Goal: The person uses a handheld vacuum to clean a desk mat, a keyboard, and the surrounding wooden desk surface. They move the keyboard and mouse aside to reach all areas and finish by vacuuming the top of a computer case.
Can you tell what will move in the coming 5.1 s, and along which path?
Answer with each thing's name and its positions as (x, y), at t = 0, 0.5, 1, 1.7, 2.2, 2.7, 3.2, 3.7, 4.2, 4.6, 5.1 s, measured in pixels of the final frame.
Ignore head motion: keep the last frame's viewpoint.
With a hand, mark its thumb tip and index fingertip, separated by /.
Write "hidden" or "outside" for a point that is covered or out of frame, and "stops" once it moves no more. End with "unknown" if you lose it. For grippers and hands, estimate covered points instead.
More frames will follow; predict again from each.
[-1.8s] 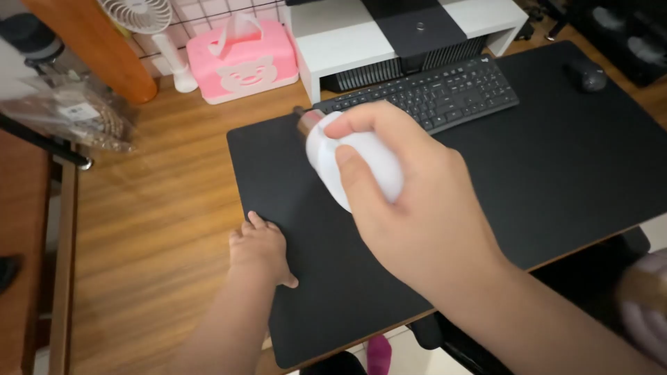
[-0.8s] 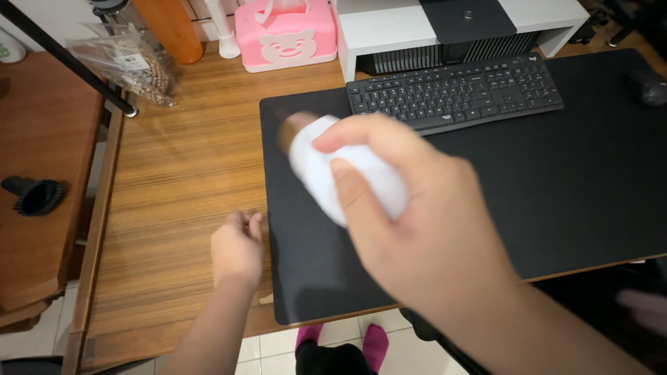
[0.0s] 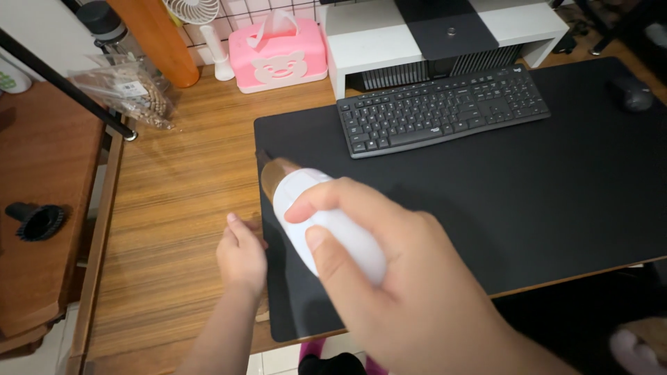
white handheld vacuum: (315, 214) (327, 223) (243, 258) (166, 359) outside (173, 372) (162, 362) (258, 347) (289, 342) (290, 323) (248, 293)
left hand: (233, 215)/(254, 231) (253, 188)/(308, 194) (144, 169)/(215, 168) (104, 238)/(176, 237) (105, 230)/(126, 239) (112, 236)/(146, 243) (140, 205)/(185, 219) (251, 221)/(301, 254) (278, 234)/(319, 261) (274, 213)/(311, 237) (228, 193)/(277, 207)
right hand: (315, 241)/(299, 229) (347, 276)/(328, 249) (278, 317)/(295, 286) outside outside outside outside outside outside/(285, 371) outside/(283, 334) outside/(167, 325)

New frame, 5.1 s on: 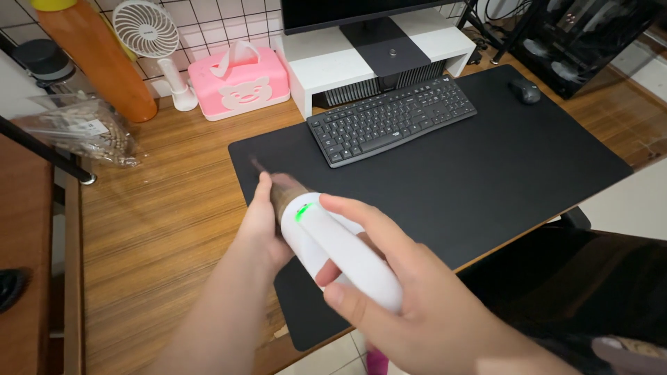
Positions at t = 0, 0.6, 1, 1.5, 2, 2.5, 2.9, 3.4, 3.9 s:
white handheld vacuum: (318, 231) (287, 186) (302, 160) (296, 141) (277, 133) (218, 172) (167, 216) (113, 304) (177, 299)
left hand: (262, 176)/(300, 186) (284, 298)/(295, 262) (282, 302)/(292, 264) (286, 302)/(293, 259) (288, 302)/(292, 259) (249, 276)/(245, 263) (186, 290)/(179, 276) (127, 313)/(121, 308) (158, 288)/(153, 288)
right hand: (327, 292)/(319, 208) (296, 195)/(288, 163) (303, 163)/(302, 137) (294, 148)/(295, 121) (273, 135)/(275, 111) (213, 180)/(210, 152) (160, 230)/(159, 195) (112, 345)/(114, 289) (169, 343)/(164, 281)

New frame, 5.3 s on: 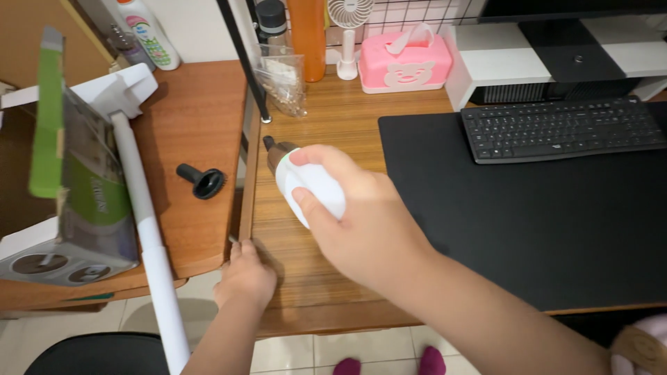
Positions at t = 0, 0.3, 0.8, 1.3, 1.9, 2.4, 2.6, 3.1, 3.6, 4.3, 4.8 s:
white handheld vacuum: (302, 182) (301, 204) (347, 310) (344, 293) (410, 210) (485, 217) (515, 212) (585, 190) (603, 221) (647, 264) outside
left hand: (260, 266)/(245, 241) (246, 253)/(237, 229) (233, 209)/(226, 199) (242, 193)/(246, 198) (318, 263)/(300, 229) (326, 254)/(312, 232) (353, 249)/(334, 231) (429, 285)/(435, 253) (442, 274)/(440, 257) (443, 209)/(437, 207) (462, 251)/(463, 218)
right hand: (300, 193)/(297, 163) (302, 221)/(299, 189) (317, 337)/(318, 283) (349, 341)/(347, 289) (421, 228)/(417, 191) (484, 246)/(488, 205) (524, 234)/(530, 201) (598, 194)/(604, 165) (605, 232)/(607, 204) (660, 295)/(654, 251) outside

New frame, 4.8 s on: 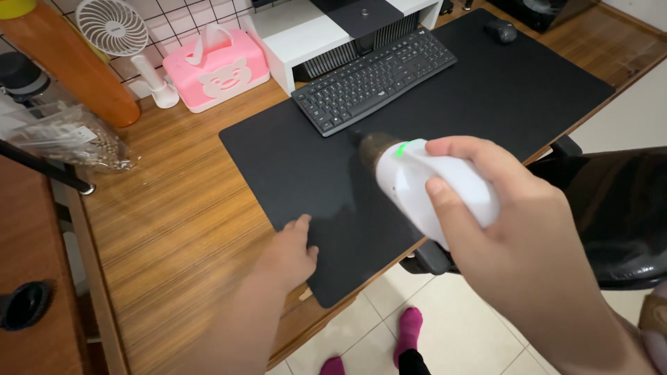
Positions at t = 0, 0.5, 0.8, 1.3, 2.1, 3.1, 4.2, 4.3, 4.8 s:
white handheld vacuum: (422, 182) (397, 176) (365, 122) (427, 125) (479, 30) outside outside outside (494, 12)
black keyboard: (375, 81) (375, 81) (375, 81) (375, 81) (368, 80) (357, 93) (354, 96) (355, 93) (359, 90)
left hand: (312, 246)/(305, 213) (283, 220)/(275, 206) (284, 220)/(272, 215) (244, 176)/(243, 186) (325, 136)/(316, 142) (309, 118)/(307, 121) (311, 129)/(318, 123) stops
right hand: (435, 189)/(434, 153) (410, 204)/(399, 170) (367, 135)/(360, 106) (456, 139)/(429, 112) (492, 43)/(471, 26) outside outside outside (503, 23)/(478, 7)

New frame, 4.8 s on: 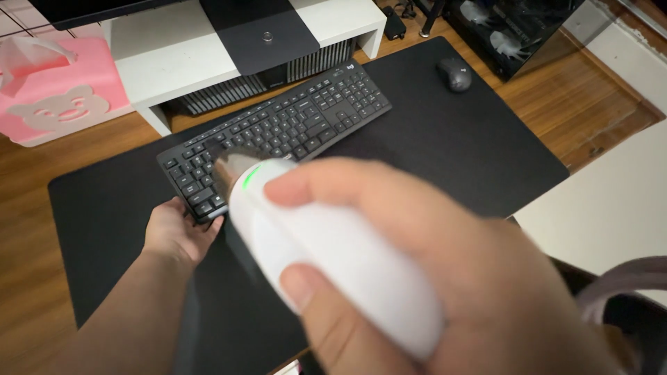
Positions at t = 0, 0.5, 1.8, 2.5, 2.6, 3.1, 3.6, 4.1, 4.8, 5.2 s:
white handheld vacuum: (302, 234) (328, 275) (475, 175) (384, 198) (367, 203) (320, 213) (218, 204) (287, 188) (374, 159) (335, 251)
black keyboard: (278, 135) (257, 145) (238, 155) (111, 221) (95, 227) (63, 272) (55, 305) (68, 294) (75, 305) (75, 305)
left hand: (179, 201)/(198, 189) (141, 217)/(165, 208) (124, 216)/(169, 194) outside/(8, 285) outside outside outside outside (261, 272)/(240, 231) (221, 264)/(201, 235)
right hand: (297, 289)/(284, 202) (374, 311)/(347, 225) (540, 170)/(524, 119) (402, 191)/(401, 157) (378, 202)/(374, 166) (332, 206)/(322, 163) (227, 190)/(219, 150) (283, 185)/(282, 146) (374, 151)/(377, 116) (353, 267)/(344, 214)

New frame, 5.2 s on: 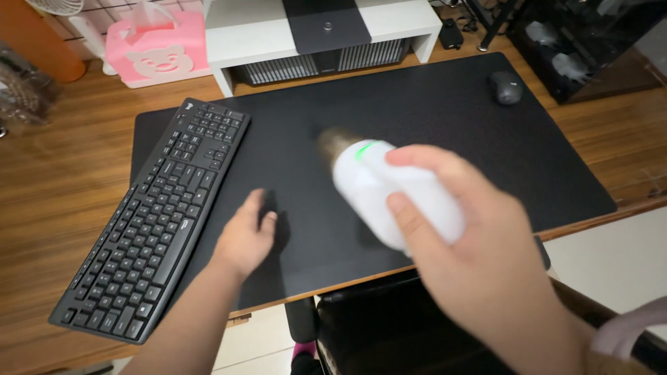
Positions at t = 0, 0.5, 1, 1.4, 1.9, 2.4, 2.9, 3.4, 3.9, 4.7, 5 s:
white handheld vacuum: (382, 187) (489, 111) (411, 133) (479, 103) (389, 183) (409, 176) (432, 216) (455, 266) (368, 244) (410, 217) (391, 197)
left hand: (272, 215)/(260, 189) (282, 211)/(275, 178) (291, 193)/(279, 154) (291, 199)/(283, 166) (288, 183)/(277, 153) (283, 202)/(274, 175) (230, 210)/(221, 189) (238, 198)/(226, 185) (224, 197)/(214, 190) (195, 210)/(187, 210) (259, 181)/(250, 168)
right hand: (395, 201)/(395, 160) (504, 93)/(510, 73) (425, 132)/(425, 106) (482, 89)/(492, 67) (405, 205)/(399, 172) (418, 191)/(418, 158) (451, 234)/(434, 187) (490, 298)/(474, 237) (377, 280)/(358, 229) (423, 242)/(414, 196) (401, 223)/(392, 174)

